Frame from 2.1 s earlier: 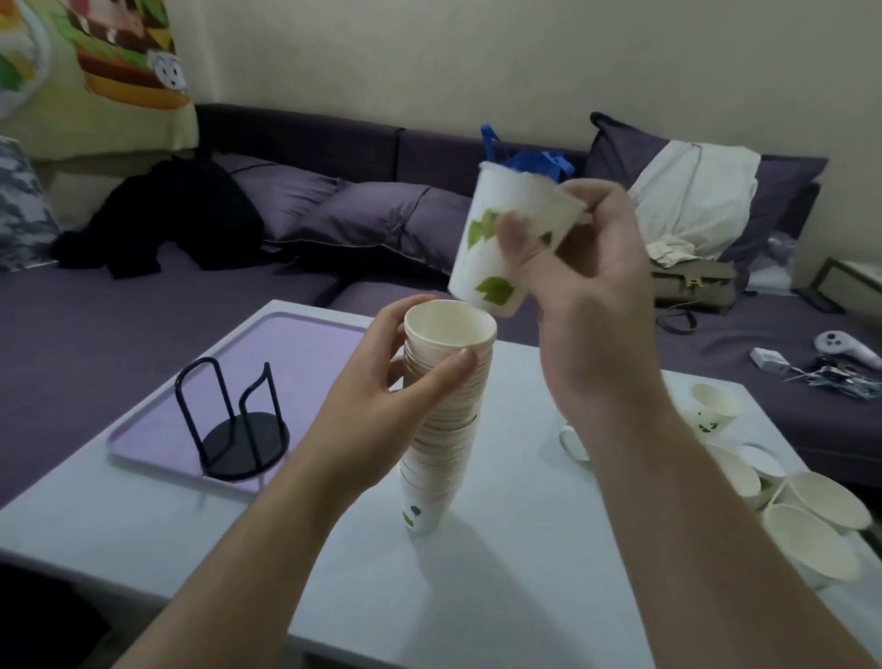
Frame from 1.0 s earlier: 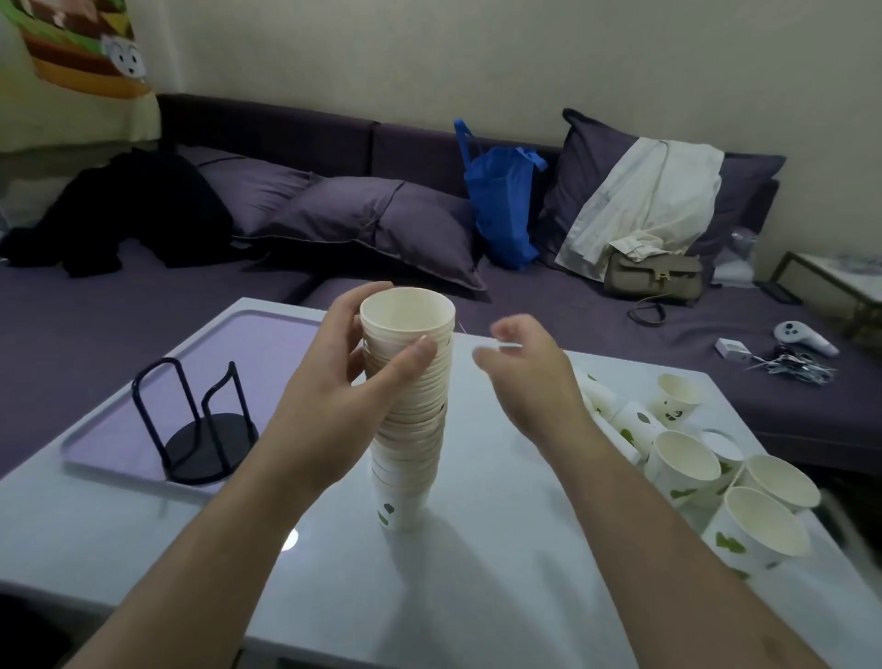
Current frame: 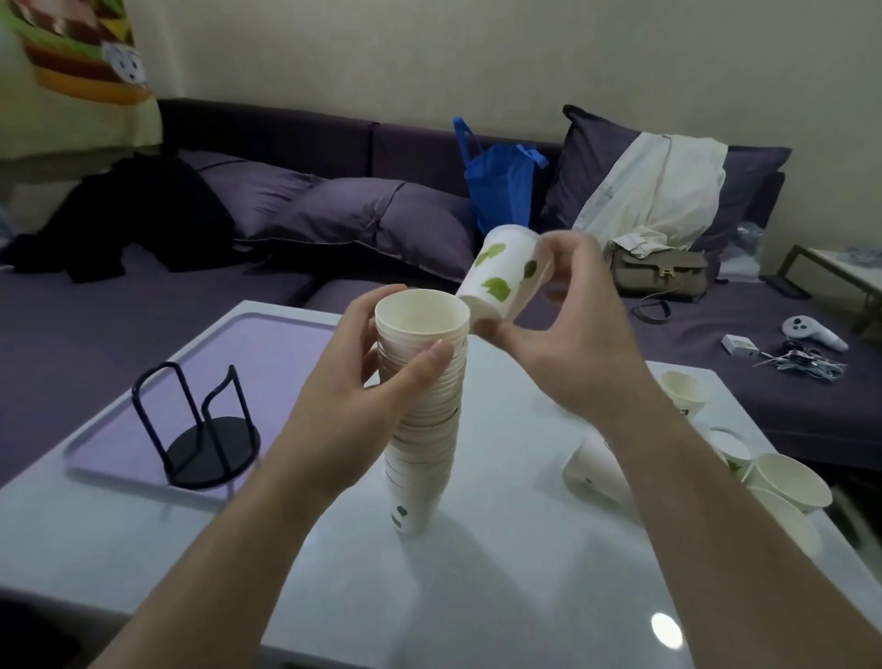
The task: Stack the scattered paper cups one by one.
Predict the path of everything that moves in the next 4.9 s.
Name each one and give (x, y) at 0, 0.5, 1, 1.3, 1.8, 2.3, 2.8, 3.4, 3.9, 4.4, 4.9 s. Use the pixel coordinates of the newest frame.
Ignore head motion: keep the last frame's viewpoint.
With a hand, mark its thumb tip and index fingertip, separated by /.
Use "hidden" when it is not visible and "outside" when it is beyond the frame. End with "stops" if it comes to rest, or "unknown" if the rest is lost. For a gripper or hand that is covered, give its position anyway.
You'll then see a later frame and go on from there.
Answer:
tall stack of paper cups: (420, 418) (419, 425) (423, 417) (429, 414) (443, 425) (445, 424) (439, 432) (440, 433) (463, 435) (467, 423) (463, 429)
leaf-print paper cup: (502, 276) (423, 277) (418, 311) hidden hidden hidden hidden hidden hidden hidden hidden
leaf-print paper cup: (601, 472) (601, 472) (601, 472) (601, 472) (596, 466) (606, 306) hidden (460, 275) hidden hidden hidden
leaf-print paper cup: (603, 393) (603, 393) (603, 393) (603, 393) (603, 393) (603, 393) (603, 393) (603, 393) (603, 393) (572, 395) (551, 396)
left hand: (442, 350)/(419, 295) (445, 351)/(422, 294) (453, 347)/(427, 286) (454, 343)/(427, 282) (469, 359)/(441, 298) (468, 360)/(441, 300) (466, 365)/(446, 303) (472, 368)/(453, 305) (488, 368)/(463, 307) (498, 354)/(469, 306) (492, 358)/(462, 304)
right hand: (470, 324)/(532, 249) (444, 311)/(453, 248) (450, 318)/(431, 256) (552, 343)/(538, 308) (585, 473)/(591, 427) (550, 320)/(590, 280) (490, 266)/(532, 194) (457, 320)/(450, 261) (527, 360)/(533, 336) (560, 421)/(580, 369) (549, 410)/(559, 374)

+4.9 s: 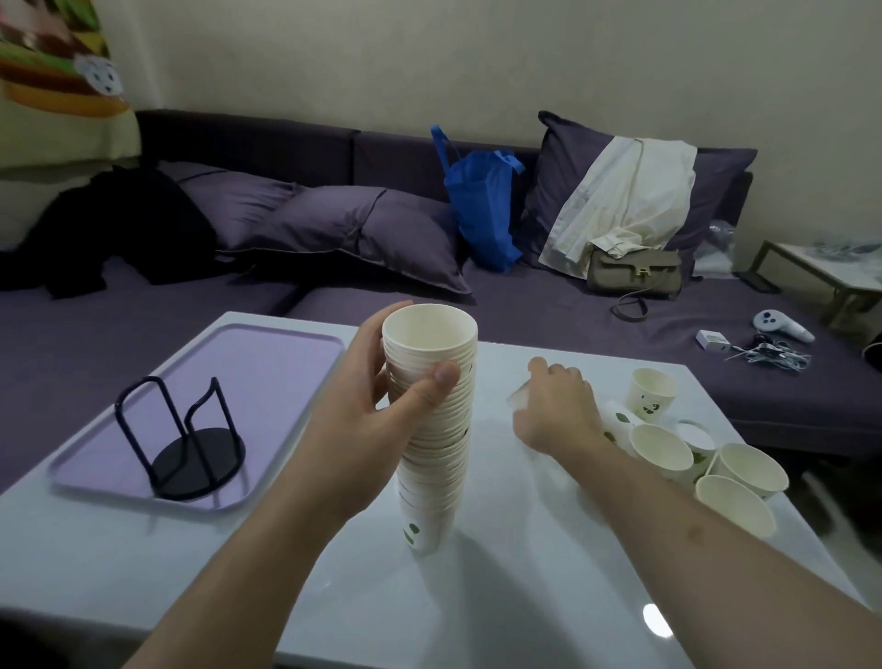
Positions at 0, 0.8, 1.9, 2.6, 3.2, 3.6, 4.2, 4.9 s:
tall stack of paper cups: (431, 432) (420, 436) (450, 432) (458, 437) (453, 447) (454, 436) (485, 447) (488, 453)
leaf-print paper cup: (526, 396) (423, 290) hidden hidden hidden hidden hidden hidden
leaf-print paper cup: (659, 452) (659, 452) hidden (602, 301) (482, 276) (476, 321) hidden hidden
leaf-print paper cup: (733, 508) (733, 508) (733, 508) (733, 508) (733, 508) (733, 508) (733, 508) (680, 380)
left hand: (455, 364)/(429, 314) (446, 368)/(424, 303) (468, 363)/(429, 281) (480, 368)/(443, 291) (476, 367)/(443, 297) (482, 368)/(439, 296) (518, 381)/(457, 287) (513, 385)/(473, 317)
right hand: (525, 409)/(534, 375) (420, 334)/(444, 240) (623, 442)/(629, 422) (621, 302)/(613, 283) (528, 274)/(517, 246) (508, 313)/(482, 246) (597, 425)/(591, 404) (701, 514)/(700, 501)

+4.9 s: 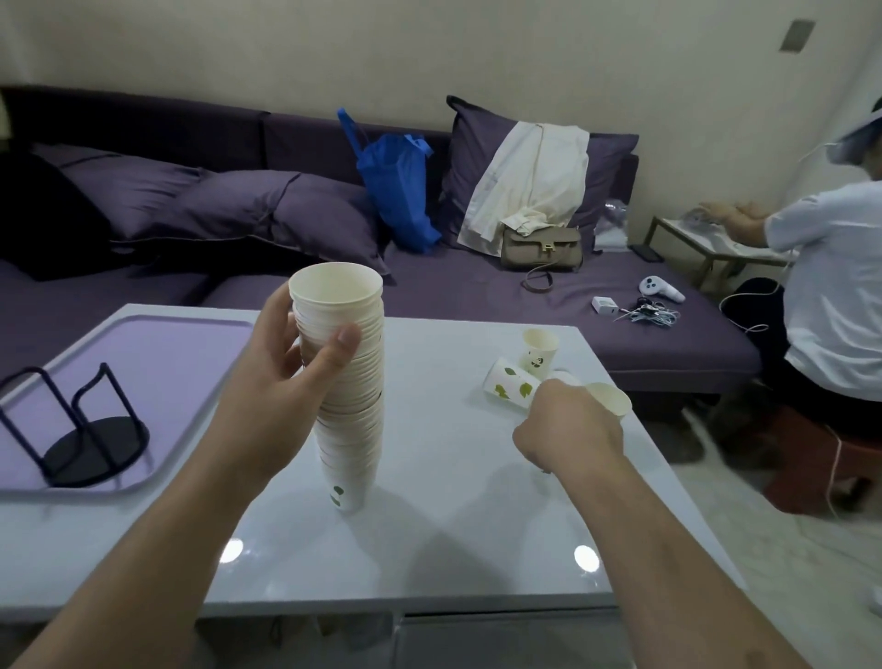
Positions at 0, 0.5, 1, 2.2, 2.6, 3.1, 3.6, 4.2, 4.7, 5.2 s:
tall stack of paper cups: (346, 390) (336, 386) (318, 388) (316, 379) stops
leaf-print paper cup: (500, 319) (410, 190) (285, 241) hidden hidden hidden hidden hidden hidden hidden
leaf-print paper cup: (511, 385) (511, 385) hidden hidden (477, 411) (384, 264) (289, 201) (276, 265) hidden hidden
leaf-print paper cup: (562, 381) (562, 381) (562, 381) (562, 381) (562, 381) (562, 381) (562, 381) (562, 381) (540, 396) (523, 407)
left hand: (353, 328)/(333, 279) (346, 328)/(327, 279) (327, 318)/(309, 277) (320, 316)/(310, 280) (319, 320)/(311, 284) (322, 319)/(306, 280) (325, 324)/(308, 278) (329, 317)/(309, 274) (325, 321)/(312, 280) (323, 323)/(312, 283)
right hand: (547, 433)/(545, 422) (477, 196)/(469, 167) (348, 249)/(323, 227) (481, 405)/(505, 345) (486, 413)/(486, 378) (372, 259)/(414, 211) (308, 233)/(354, 163) (311, 262)/(318, 206) (525, 394)/(537, 374) (540, 407)/(551, 385)

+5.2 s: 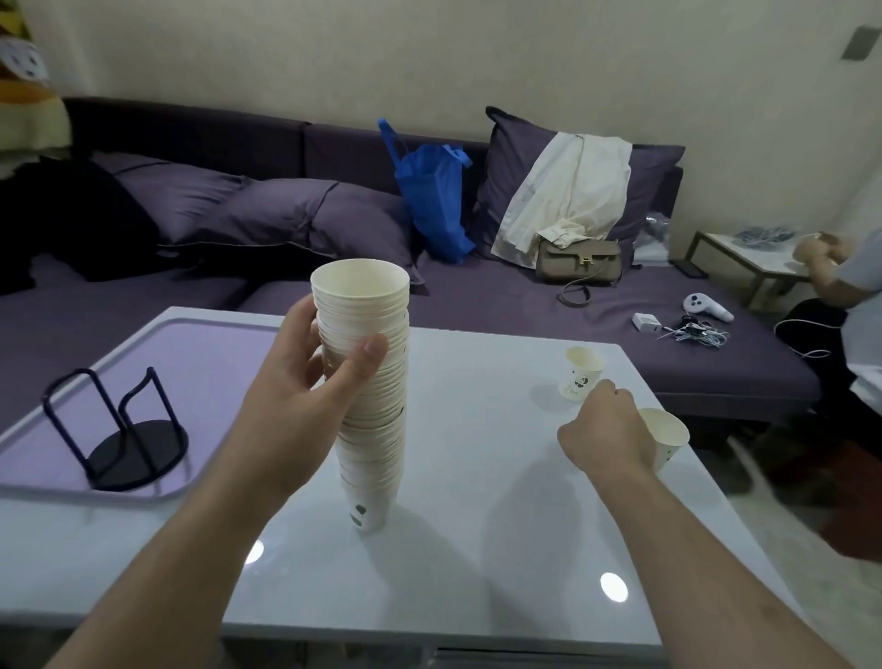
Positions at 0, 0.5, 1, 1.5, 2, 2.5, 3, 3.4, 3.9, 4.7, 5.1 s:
tall stack of paper cups: (368, 400) (367, 399) (360, 396) (364, 397) (365, 401) (381, 399) (393, 406) (375, 401) (346, 404) (357, 398) (367, 390)
leaf-print paper cup: (563, 434) (558, 440) (535, 407) (433, 184) (353, 258) hidden hidden hidden hidden hidden hidden
panda-print paper cup: (663, 437) (663, 437) (663, 437) (663, 437) (663, 437) (663, 437) (668, 441) (528, 303) (300, 230) (335, 276) hidden
left hand: (380, 340)/(364, 296) (378, 340)/(366, 295) (376, 338)/(359, 295) (382, 338)/(363, 292) (394, 347)/(375, 286) (399, 338)/(374, 292) (403, 350)/(382, 299) (391, 337)/(368, 296) (368, 336)/(343, 283) (374, 338)/(350, 286) (379, 331)/(358, 290)
right hand: (588, 431)/(599, 407) (569, 420)/(588, 421) (523, 401)/(534, 372) (456, 174)/(469, 150) (351, 283)/(382, 203) (491, 359)/(497, 338) (619, 472)/(623, 473) (538, 318)/(554, 328) (371, 281)/(395, 288) (394, 314)/(401, 249) (534, 401)/(535, 376)

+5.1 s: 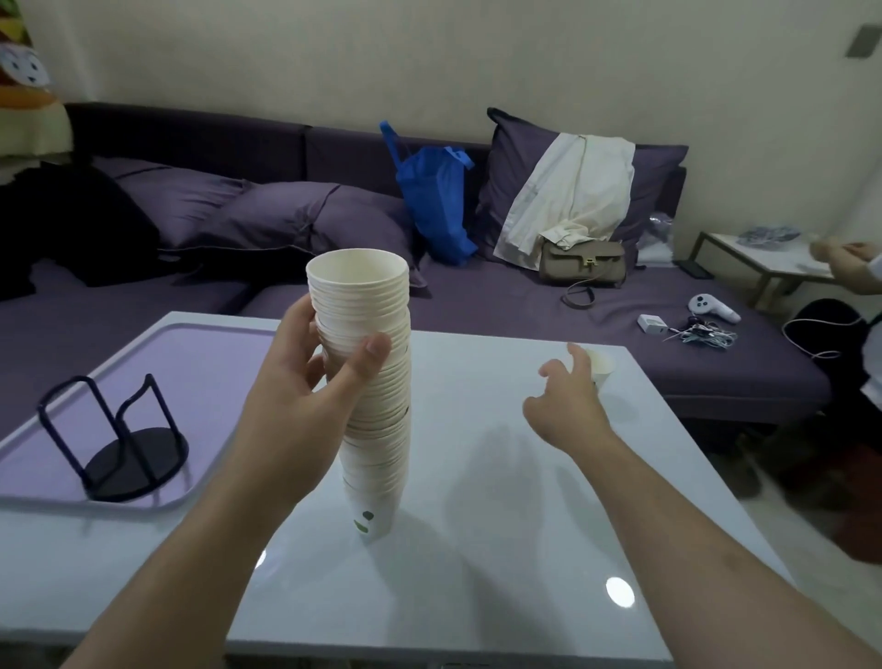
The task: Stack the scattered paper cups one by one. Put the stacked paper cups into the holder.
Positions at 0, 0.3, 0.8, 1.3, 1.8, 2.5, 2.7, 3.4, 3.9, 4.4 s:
tall stack of paper cups: (369, 397) (367, 396) (356, 397) (341, 407) (341, 402) (368, 368) (374, 351) stops
black wire cup holder: (121, 444) (121, 444) (121, 444) (121, 444) (121, 444) (121, 444) (121, 444) (115, 445) (137, 448) (154, 431)
panda-print paper cup: (597, 370) (587, 370) (465, 226) (304, 214) (291, 264) hidden hidden hidden hidden hidden
left hand: (381, 336)/(359, 293) (375, 339)/(360, 300) (372, 338)/(349, 287) (362, 346)/(341, 292) (378, 380)/(339, 287) (355, 465)/(339, 406) (323, 448)/(306, 406) (101, 476)/(3, 451) (94, 475)/(103, 476) (87, 436)/(125, 432)
right hand: (541, 405)/(542, 379) (556, 404)/(567, 405) (502, 220)/(523, 232) (391, 216)/(372, 230) (349, 319)/(346, 204) (352, 479)/(359, 422) (353, 456)/(373, 404) (318, 536)/(317, 544) (168, 514)/(152, 457) (199, 506)/(162, 456)

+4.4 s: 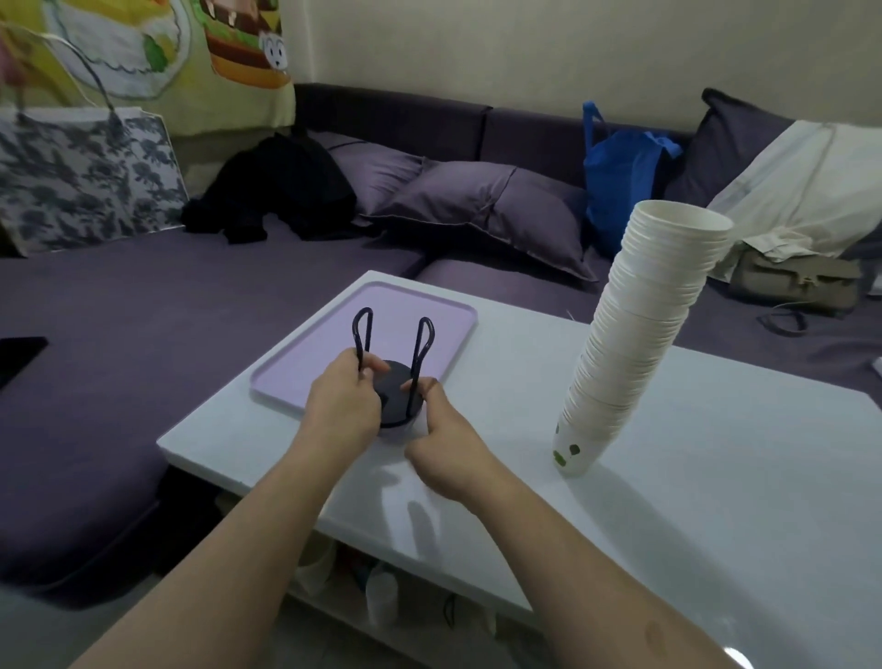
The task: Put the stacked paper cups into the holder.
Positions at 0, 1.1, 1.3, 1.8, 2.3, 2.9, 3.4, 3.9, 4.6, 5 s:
tall stack of paper cups: (634, 338) (634, 338) (630, 341) (581, 318) (563, 333) (608, 296) (622, 296) (638, 268) (514, 343) (512, 341)
black wire cup holder: (393, 375) (498, 458) stops
left hand: (354, 367)/(379, 371) (509, 342)/(507, 268) (673, 267)/(693, 171) (579, 212)/(563, 213) (434, 361)/(430, 314) (455, 369)/(449, 345) (443, 359)/(471, 359) (502, 430)/(509, 354) (500, 457)/(499, 389) (516, 418)/(511, 368)
right hand: (433, 449)/(407, 399) (584, 466)/(620, 452) (571, 453)/(601, 415) (582, 445)/(598, 404) (689, 340)/(711, 326) (813, 247)/(806, 230) (838, 213)/(839, 198) (852, 112)/(870, 72) (536, 244)/(556, 189) (525, 267)/(564, 200)

